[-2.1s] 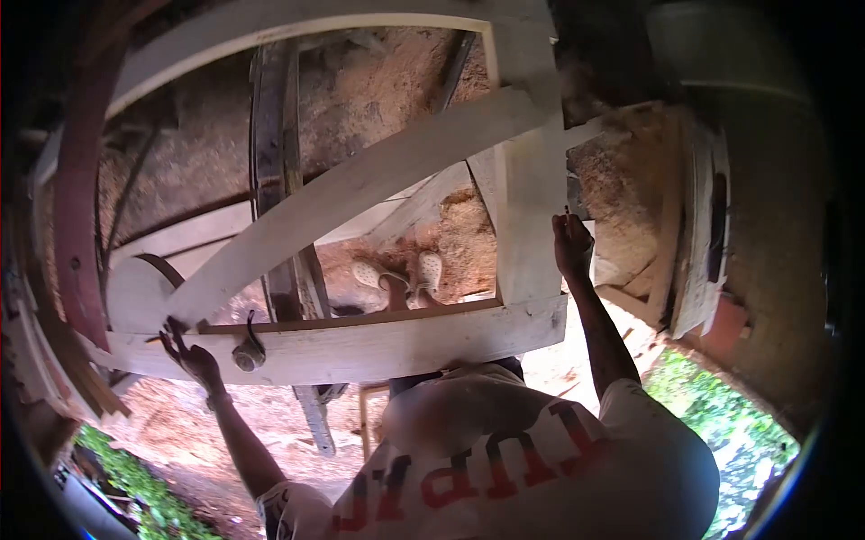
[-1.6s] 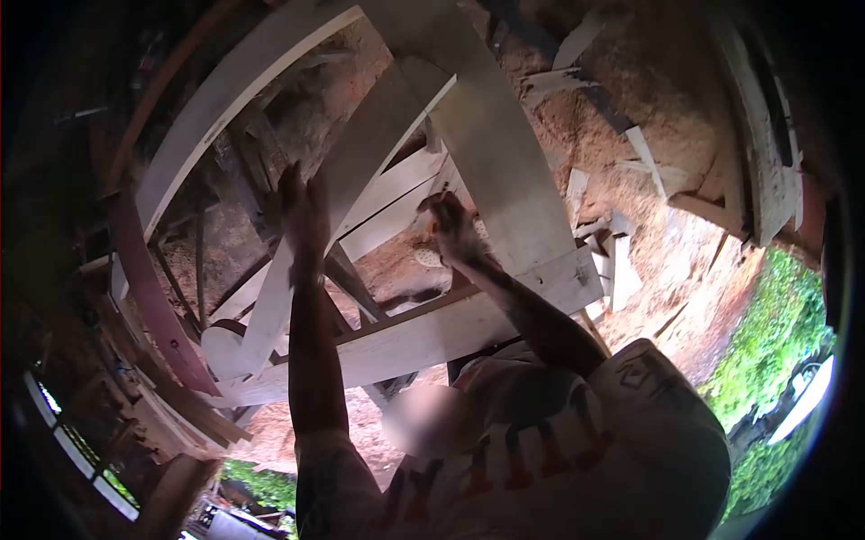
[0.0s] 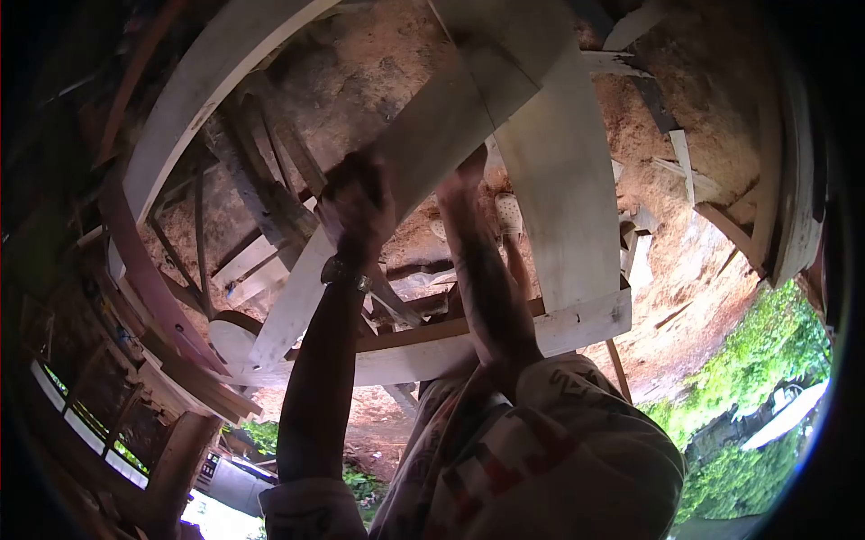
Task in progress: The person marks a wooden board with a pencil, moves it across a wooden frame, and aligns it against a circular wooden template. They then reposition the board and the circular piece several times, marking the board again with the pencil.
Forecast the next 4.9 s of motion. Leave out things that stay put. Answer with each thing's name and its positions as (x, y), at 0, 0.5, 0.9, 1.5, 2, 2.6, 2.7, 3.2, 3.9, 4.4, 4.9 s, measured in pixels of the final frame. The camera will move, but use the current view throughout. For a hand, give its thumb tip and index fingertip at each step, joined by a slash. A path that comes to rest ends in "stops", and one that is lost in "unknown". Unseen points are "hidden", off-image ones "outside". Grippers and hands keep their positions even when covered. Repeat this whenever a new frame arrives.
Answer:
right hand: (479, 119)/(461, 100) (478, 103)/(453, 87) (477, 103)/(453, 88) (480, 118)/(463, 99) (490, 152)/(491, 141) (480, 128)/(474, 108) (482, 131)/(479, 110) (485, 114)/(459, 90) (494, 126)/(490, 115) (477, 112)/(454, 89) (484, 138)/(489, 133)

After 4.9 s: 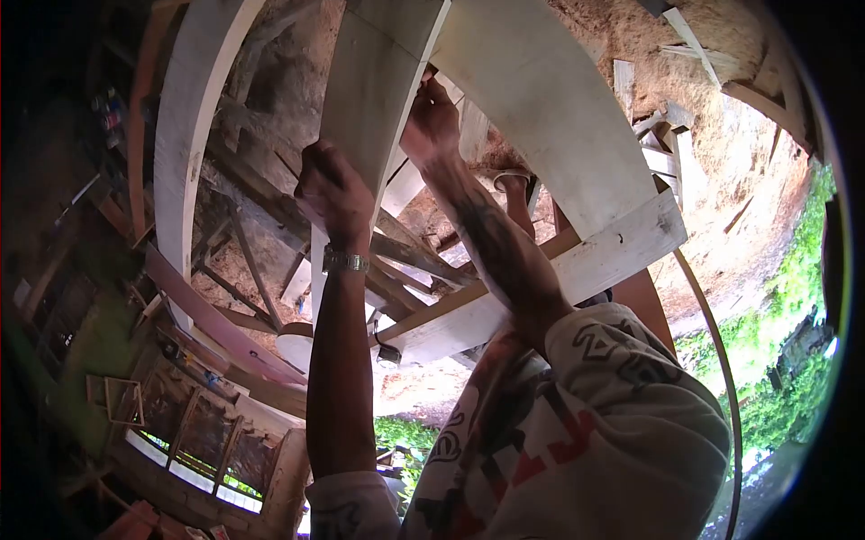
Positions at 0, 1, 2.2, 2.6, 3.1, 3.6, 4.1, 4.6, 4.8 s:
right hand: (432, 76)/(430, 69) (430, 79)/(425, 74) (403, 54)/(369, 53) (438, 73)/(441, 82) (424, 61)/(401, 55) (407, 46)/(375, 44) (401, 48)/(373, 44) (406, 46)/(381, 40) (440, 74)/(443, 76)

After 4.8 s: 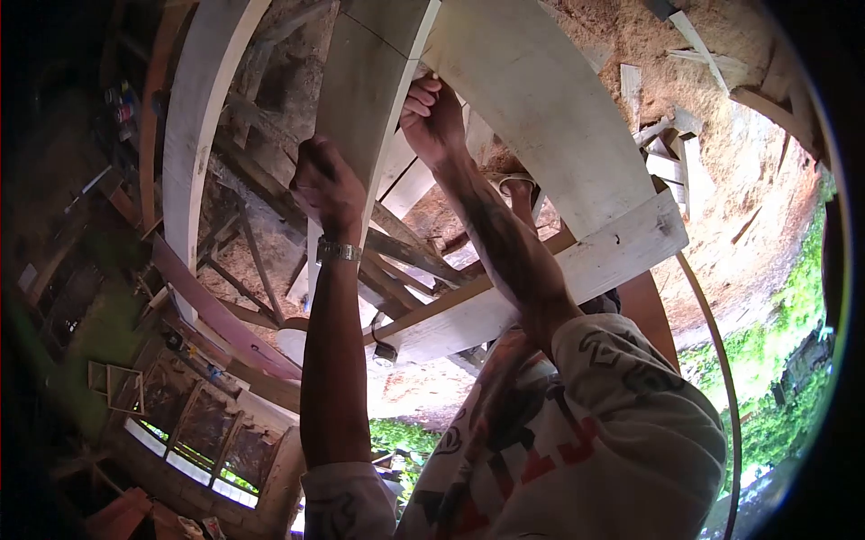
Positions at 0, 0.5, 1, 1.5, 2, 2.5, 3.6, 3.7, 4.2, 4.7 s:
pale wooden board with pencil lines: (342, 169) (321, 209) (348, 324) (387, 330) (389, 336) (458, 393) (486, 336) (480, 372) stops
short pencil: (435, 76) (549, 256) (749, 253) (710, 275) (719, 248) (719, 222) hidden hidden hidden hidden
left hand: (322, 138)/(328, 145) (331, 158)/(322, 148) (376, 290)/(333, 285) (399, 307)/(378, 295) (411, 329)/(360, 291) (463, 362)/(425, 369) (480, 359)/(447, 361) (453, 382)/(441, 387) (447, 385)/(442, 386) (444, 390)/(451, 381)
right hand: (434, 73)/(435, 74) (565, 243)/(544, 264) (768, 271)/(751, 253) (752, 278)/(724, 268) (753, 248)/(733, 241) (754, 219)/(731, 213) (703, 170)/(698, 176) (698, 158)/(692, 161) (687, 170)/(693, 173) (670, 186)/(681, 188)

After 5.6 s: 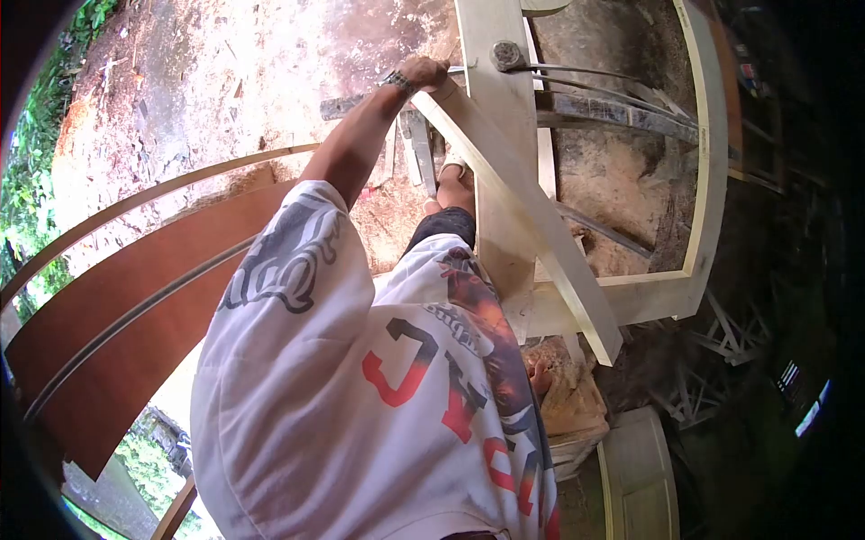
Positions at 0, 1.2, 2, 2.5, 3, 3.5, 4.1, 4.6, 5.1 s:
pale wooden board with pencil lines: (524, 202) (510, 204) (528, 200) (537, 190) (538, 191) (538, 191) (526, 186) (534, 180) (531, 202)
short pencil: hidden hidden hidden hidden hidden (499, 316) hidden hidden (547, 236)
left hand: (448, 65)/(435, 69) (434, 74)/(431, 85) (457, 79)/(459, 80) (466, 78)/(469, 75) (414, 86)/(417, 97) (330, 183)/(331, 189) (358, 177)/(363, 182) (338, 167)/(343, 171) (322, 174)/(329, 178)
right hand: (539, 360)/(528, 361) (548, 352)/(537, 355) (497, 318)/(486, 321) (442, 362)/(431, 360) (432, 350)/(421, 348) (497, 307)/(482, 309) (588, 233)/(590, 232) (571, 226)/(586, 212) (547, 242)/(563, 236)

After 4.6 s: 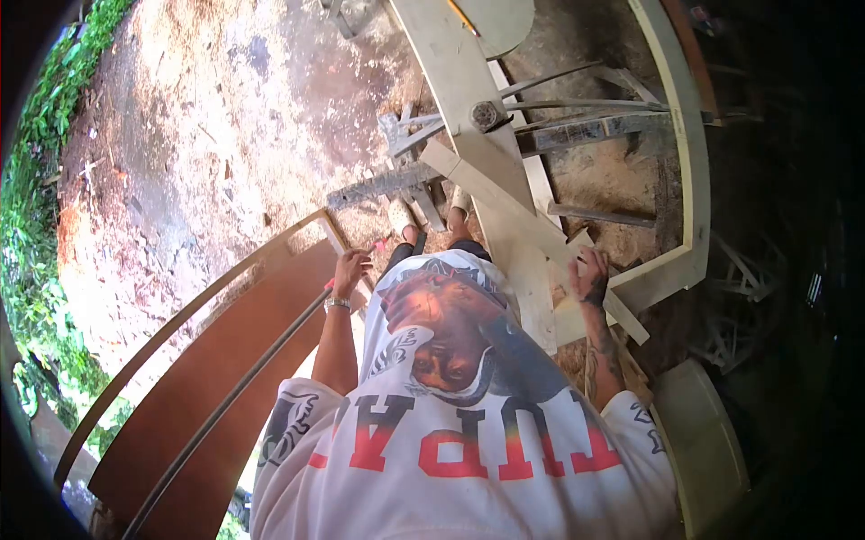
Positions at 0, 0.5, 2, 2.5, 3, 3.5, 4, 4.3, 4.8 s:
pale wooden board with pencil lines: (534, 228) (535, 248) (579, 274) (579, 274) (579, 274) (558, 252) (539, 234) (542, 229) (526, 214)
short pencil: hidden (555, 274) (536, 417) hidden hidden hidden hidden hidden hidden
left hand: (361, 253)/(366, 254) (348, 261)/(355, 262) (361, 238)/(364, 241) (389, 207)/(387, 210) (377, 228)/(377, 231) (370, 229)/(370, 232) (377, 222)/(381, 222) (346, 262)/(350, 264) (332, 257)/(337, 258)
right hand: (573, 260)/(583, 245) (556, 279)/(568, 272) (568, 371)/(564, 359) (583, 431)/(583, 421) (545, 418)/(541, 406) (581, 284)/(591, 270) (584, 285)/(583, 257) (589, 254)/(592, 241) (542, 203)/(547, 206)

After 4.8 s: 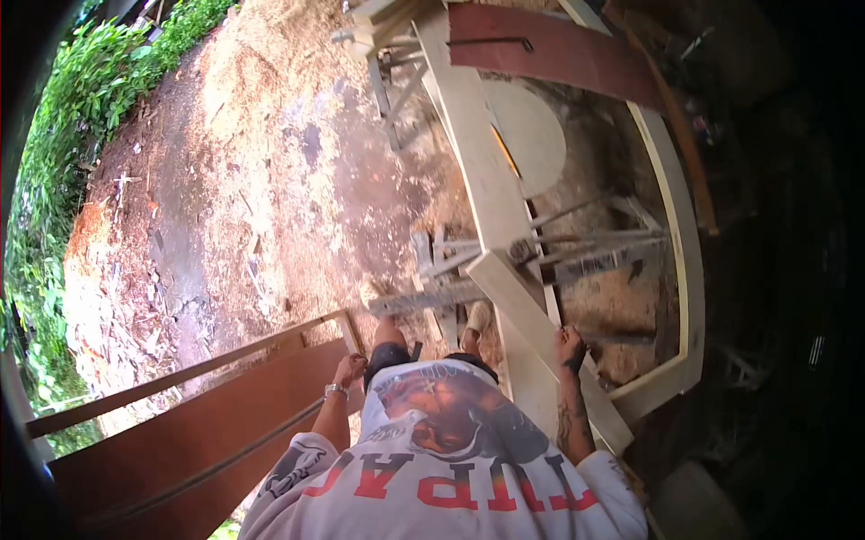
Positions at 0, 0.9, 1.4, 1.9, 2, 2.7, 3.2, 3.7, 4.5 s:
pale wooden board with pencil lines: (545, 337) (446, 262) hidden hidden hidden hidden hidden hidden hidden
left hand: (363, 357)/(366, 359) (274, 333)/(275, 330) (237, 195)/(243, 199) (250, 102)/(251, 104) (251, 94)/(251, 97) outside outside outside outside
right hand: (559, 328)/(562, 331) (346, 173)/(351, 184) (373, 180)/(383, 190) (294, 14)/(298, 24) (313, 15)/(318, 24) outside outside outside outside

